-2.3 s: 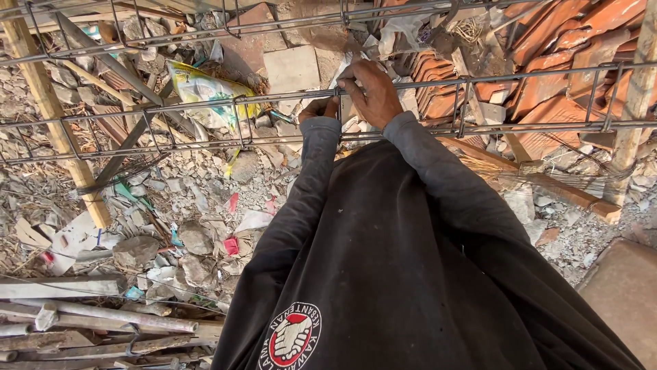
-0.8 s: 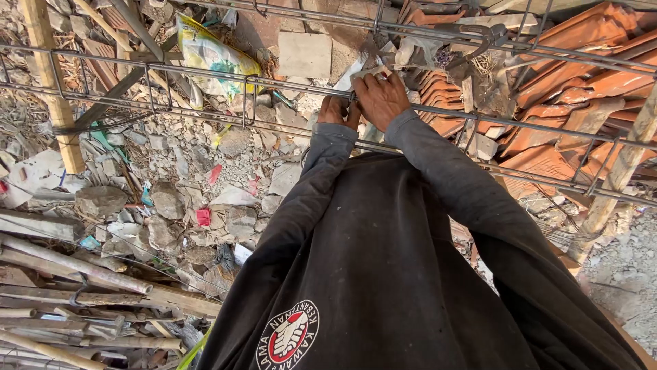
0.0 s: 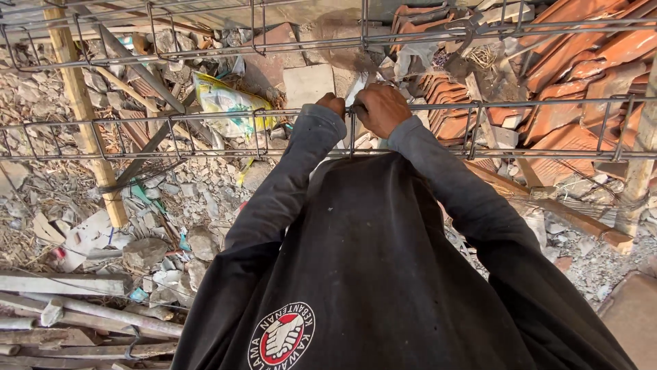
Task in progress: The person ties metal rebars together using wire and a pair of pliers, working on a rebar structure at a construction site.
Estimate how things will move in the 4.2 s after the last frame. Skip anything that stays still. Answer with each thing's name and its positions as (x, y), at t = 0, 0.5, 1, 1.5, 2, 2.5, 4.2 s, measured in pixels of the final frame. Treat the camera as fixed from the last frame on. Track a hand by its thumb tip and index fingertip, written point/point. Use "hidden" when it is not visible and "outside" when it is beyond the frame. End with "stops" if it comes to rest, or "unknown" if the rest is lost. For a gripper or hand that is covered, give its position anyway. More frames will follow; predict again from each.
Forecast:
long-handled steel pliers: (462, 39) (462, 39) (462, 39) (462, 39) (462, 39) (462, 39) outside
left hand: (340, 116)/(340, 112) (397, 50)/(393, 48) (324, 42)/(288, 27) (250, 165)/(237, 160) (359, 95)/(358, 91) (354, 94)/(354, 88) (353, 97)/(350, 95)
right hand: (356, 111)/(359, 107) (354, 118)/(348, 112) (338, 100)/(333, 82) (338, 101)/(326, 101) (339, 102)/(329, 89) (356, 107)/(353, 103) outside

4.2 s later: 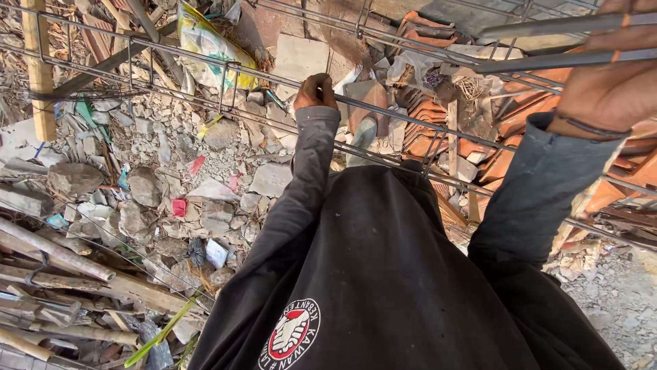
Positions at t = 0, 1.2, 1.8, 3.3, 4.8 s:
long-handled steel pliers: (575, 43) (354, 73) (349, 65) (352, 81) (367, 55)
short piece of tie wire: (322, 90) (316, 103) (315, 98) (320, 98) (321, 100)
left hand: (328, 83)/(326, 81) (322, 108)/(313, 102) (313, 109)/(304, 102) (325, 106)/(317, 100) (323, 74)/(353, 45)
right hand: outside (377, 63)/(337, 70) (373, 47)/(330, 65) (361, 93)/(349, 63) (352, 50)/(398, 47)

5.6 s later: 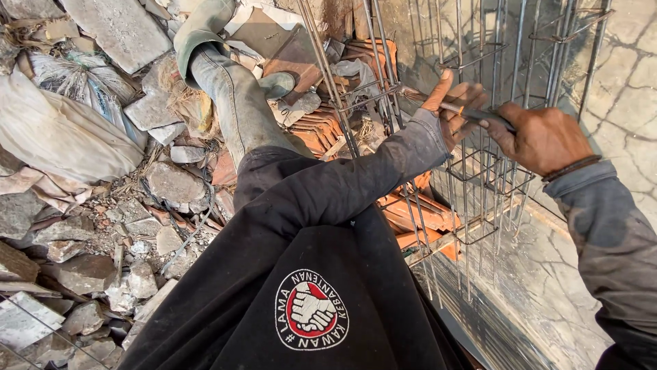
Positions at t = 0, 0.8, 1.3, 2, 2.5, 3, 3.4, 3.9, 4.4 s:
long-handled steel pliers: (460, 108) (464, 110) (469, 116) (464, 124) (462, 117) (461, 114) (463, 121) (457, 113) (458, 113)
left hand: (442, 76)/(462, 87) (437, 74)/(466, 81) (469, 99)/(486, 116) (392, 92)/(411, 135) (426, 85)/(438, 89) (424, 82)/(445, 96) (434, 86)/(446, 101) (442, 78)/(465, 96) (440, 80)/(458, 98)
right hand: (491, 129)/(501, 120) (508, 125)/(509, 131) (504, 119)/(508, 119) (505, 115)/(487, 139) (494, 147)/(496, 127) (494, 133)/(498, 123) (477, 160)/(506, 126) (494, 131)/(477, 109) (480, 135)/(490, 122)

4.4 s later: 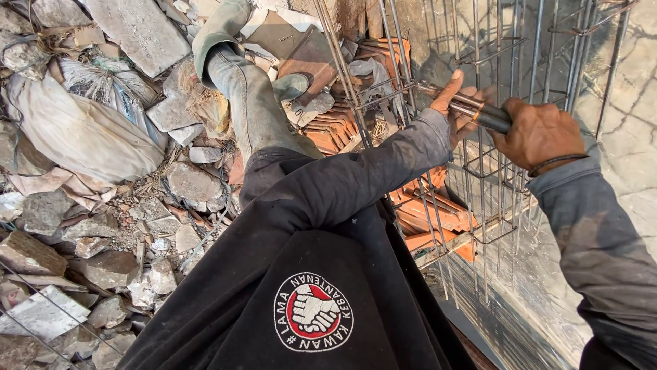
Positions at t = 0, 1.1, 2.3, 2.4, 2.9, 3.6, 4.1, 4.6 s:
long-handled steel pliers: (474, 108) (472, 123) (462, 151) (458, 156) (391, 230) (423, 150) (401, 140) (342, 45)
left hand: (456, 75)/(474, 93) (455, 93)/(471, 106) (481, 133)/(480, 144) (460, 145)/(453, 139) outside (384, 140)/(394, 126) (320, 131)/(322, 118) (183, 7)/outside
right hand: (497, 130)/(508, 117) (484, 141)/(512, 126) (459, 181)/(439, 160) (372, 152)/(377, 162) (398, 228)/(405, 214) (399, 138)/(399, 127) (390, 118)/(389, 112) (326, 6)/outside

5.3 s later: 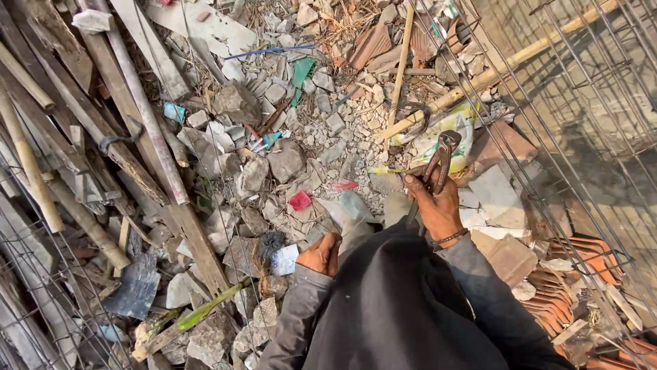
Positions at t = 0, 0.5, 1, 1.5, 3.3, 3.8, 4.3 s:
long-handled steel pliers: (433, 177) (338, 68) (313, 17) outside hidden hidden hidden
left hand: (338, 243)/(337, 238) (268, 154)/(268, 151) (193, 66)/(195, 69) outside outside outside outside
right hand: (409, 176)/(411, 176) (315, 69)/(320, 72) (313, 27)/(324, 25) outside unknown

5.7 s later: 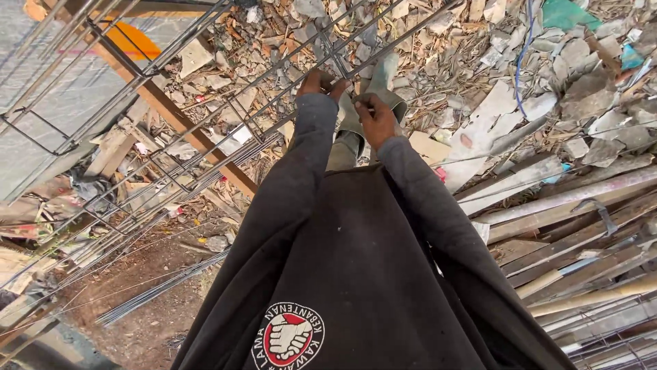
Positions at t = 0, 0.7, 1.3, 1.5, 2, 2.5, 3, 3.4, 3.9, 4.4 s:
short piece of tie wire: (349, 90) (348, 82) (347, 86) (348, 72) (346, 81) stops
left hand: (345, 82)/(330, 80) (352, 79)/(345, 77) (349, 78)/(339, 82) (348, 78)/(339, 79) (342, 69)/(341, 80) (341, 70)/(340, 81) (356, 69)/(352, 88) (351, 74)/(349, 80) (349, 61)/(347, 70) (341, 64)/(337, 72)
right hand: (359, 105)/(357, 101) (352, 93)/(350, 91) (355, 93)/(349, 89) (355, 78)/(353, 66) (357, 96)/(357, 90) (370, 80)/(366, 76) (352, 69)/(352, 59) (366, 73)/(365, 61) (355, 84)/(357, 77) (353, 84)/(356, 89)

